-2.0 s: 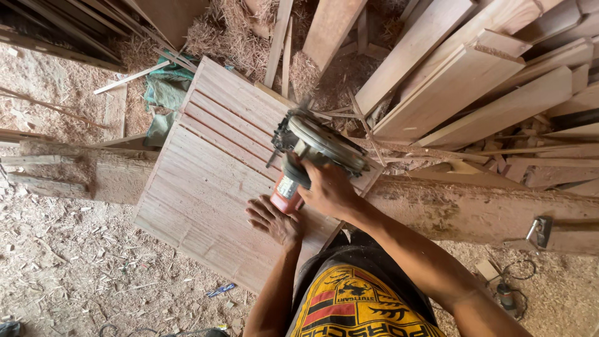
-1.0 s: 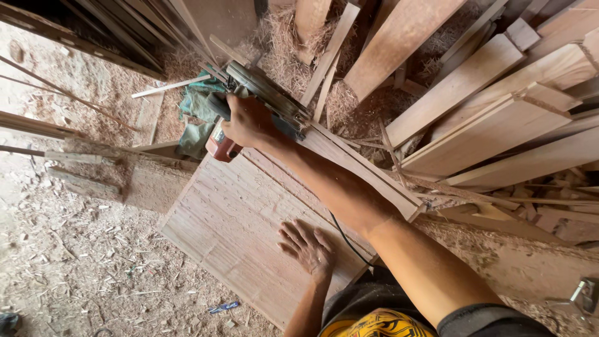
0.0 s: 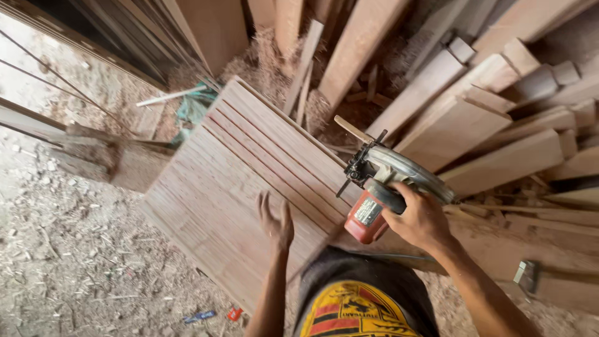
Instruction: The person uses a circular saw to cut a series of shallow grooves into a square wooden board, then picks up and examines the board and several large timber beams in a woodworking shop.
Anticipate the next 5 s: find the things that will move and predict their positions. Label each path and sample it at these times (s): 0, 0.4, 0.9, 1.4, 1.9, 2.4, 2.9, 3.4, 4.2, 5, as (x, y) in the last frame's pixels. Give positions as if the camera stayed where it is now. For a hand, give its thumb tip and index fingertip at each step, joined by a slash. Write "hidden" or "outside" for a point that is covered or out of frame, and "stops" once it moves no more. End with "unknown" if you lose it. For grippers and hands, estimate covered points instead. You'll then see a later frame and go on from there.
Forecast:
red and silver circular saw: (386, 187) (434, 222) (443, 229) (461, 241) (460, 238) (482, 249) (475, 248) (466, 238) (451, 182) (451, 182)
square grooved wooden board: (245, 187) (245, 187) (245, 187) (245, 187) (245, 187) (245, 187) (245, 187) (245, 187) (250, 196) (240, 202)
left hand: (288, 200)/(270, 190) (458, 231)/(481, 199) (463, 233)/(478, 216) (456, 232)/(476, 214) (460, 226)/(462, 202) (486, 234)/(483, 207) (479, 232)/(477, 209) (413, 224)/(410, 213) (244, 281)/(253, 281) (211, 311)/(223, 306)
right hand: (383, 206)/(385, 185) (433, 251)/(425, 225) (449, 258)/(439, 230) (463, 265)/(458, 242) (532, 269)/(536, 272) (531, 271)/(541, 269) (563, 260)/(557, 260) (510, 261)/(513, 254) (354, 160)/(359, 157) (361, 158)/(365, 159)

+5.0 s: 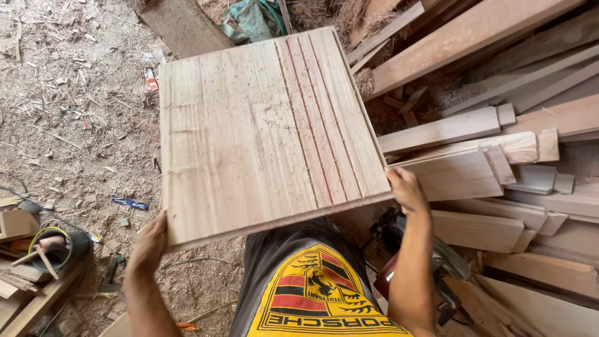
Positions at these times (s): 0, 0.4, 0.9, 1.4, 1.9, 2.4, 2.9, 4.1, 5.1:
square grooved wooden board: (267, 136) (309, 153) (259, 80) (262, 118) (215, 131) (224, 112) (263, 64) (258, 123) (267, 227)
left hand: (160, 218)/(172, 222) (77, 252)/(100, 230) (45, 146)/(30, 122) (130, 145)/(130, 135) (132, 153)/(134, 144) (137, 127)/(143, 119) (143, 99)/(152, 105) (182, 175)/(194, 177) (211, 332)/(223, 315)
right hand: (389, 172)/(388, 175) (497, 146)/(477, 142) (462, 27)/(469, 9) (418, 107)/(415, 78) (396, 153)/(407, 120) (371, 125)/(388, 84) (418, 33)/(412, 21) (369, 132)/(368, 137) (373, 169)/(364, 177)

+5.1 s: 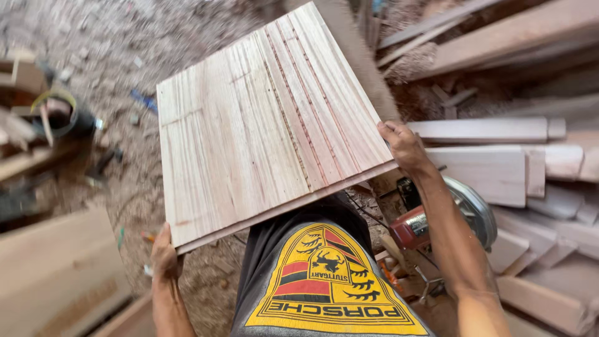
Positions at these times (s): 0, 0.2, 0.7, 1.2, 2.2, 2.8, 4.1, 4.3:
square grooved wooden board: (267, 126) (237, 156) (230, 276) (257, 305) (273, 314) (250, 318) (211, 332) (211, 332)
left hand: (164, 224)/(181, 215) (163, 273)/(178, 261) outside outside outside outside (268, 314)/(274, 310) (266, 327)/(273, 322)
right hand: (380, 124)/(367, 132) (339, 127)/(333, 134) (268, 195)/(275, 202) (241, 223)/(253, 224) (228, 257)/(238, 255) (230, 261)/(237, 262) (213, 274)/(219, 262) (214, 277)/(219, 264)

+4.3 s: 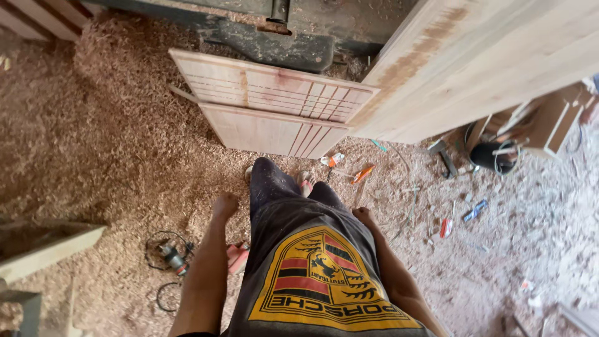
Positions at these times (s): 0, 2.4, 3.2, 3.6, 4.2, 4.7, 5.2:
right hand: (345, 201)/(349, 206) (333, 175)/(343, 170) (302, 175)/(309, 166) (295, 174)/(303, 161) (261, 218)/(265, 207) (227, 231)/(233, 224) (250, 228)/(252, 217)

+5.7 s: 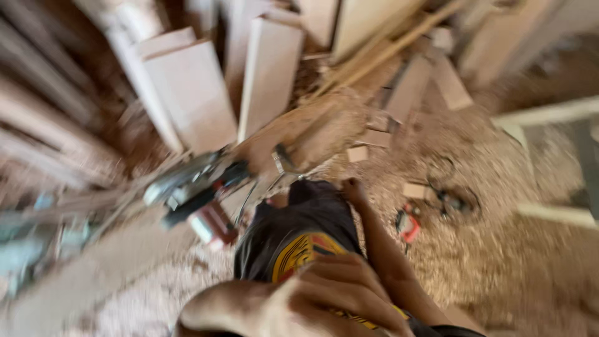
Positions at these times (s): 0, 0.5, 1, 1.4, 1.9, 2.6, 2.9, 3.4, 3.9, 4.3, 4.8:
red and silver circular saw: (198, 197) (213, 231) (206, 222) (205, 217) (217, 218) (222, 220) (249, 199) (231, 176) (239, 161) (272, 121) (280, 136)
left hand: outside/(373, 327) (206, 216)/(196, 205) (195, 226)/(194, 212) (188, 208)/(176, 200) (184, 199)/(169, 194) (182, 206)/(176, 207) (210, 178)/(197, 167) (220, 140)/(210, 134) (214, 102)/(204, 110) (251, 62)/(244, 71) (246, 61)/(240, 68)
right hand: (340, 179)/(342, 182) (334, 235)/(336, 239) (322, 232)/(322, 233) (317, 229)/(318, 230) (318, 229)/(318, 231) (322, 224)/(321, 227) (325, 222)/(327, 223) (332, 221)/(333, 225) (326, 233)/(326, 239) (325, 240)/(326, 248) (313, 254)/(313, 264)

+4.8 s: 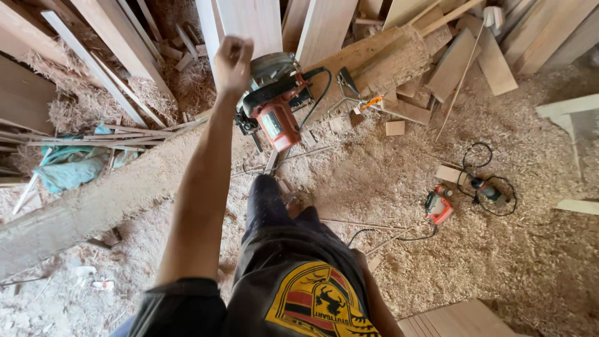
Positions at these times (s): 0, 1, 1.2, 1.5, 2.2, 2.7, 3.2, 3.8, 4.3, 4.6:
red and silver circular saw: (271, 98) (271, 98) (271, 98) (276, 102) (280, 100) (271, 114) (276, 106) (265, 100) (263, 110) (263, 110)
wooden-handled hammer: (358, 73) (358, 73) (358, 73) (358, 73) (358, 73) (358, 73) (368, 148) (438, 107) (442, 101) (442, 101)
three-way metal socket wrench: (344, 98) (323, 150) (318, 170) (322, 141) hidden hidden hidden hidden hidden hidden
left hand: (250, 45)/(246, 53) (219, 188)/(217, 184) (222, 165)/(223, 163) (238, 122)/(238, 119) (259, 121)/(257, 123) (247, 125)/(244, 130) (249, 116)/(246, 121) (253, 112)/(247, 105) (236, 179)/(237, 176) (237, 246)/(243, 252)
right hand: (338, 238)/(339, 248) (323, 163)/(325, 169) (321, 179)/(321, 185) (320, 151)/(319, 155) (319, 145)/(321, 144) (342, 90)/(346, 82) (349, 171)/(352, 172) (403, 144)/(398, 152) (339, 155)/(339, 163) (317, 92)/(320, 82)

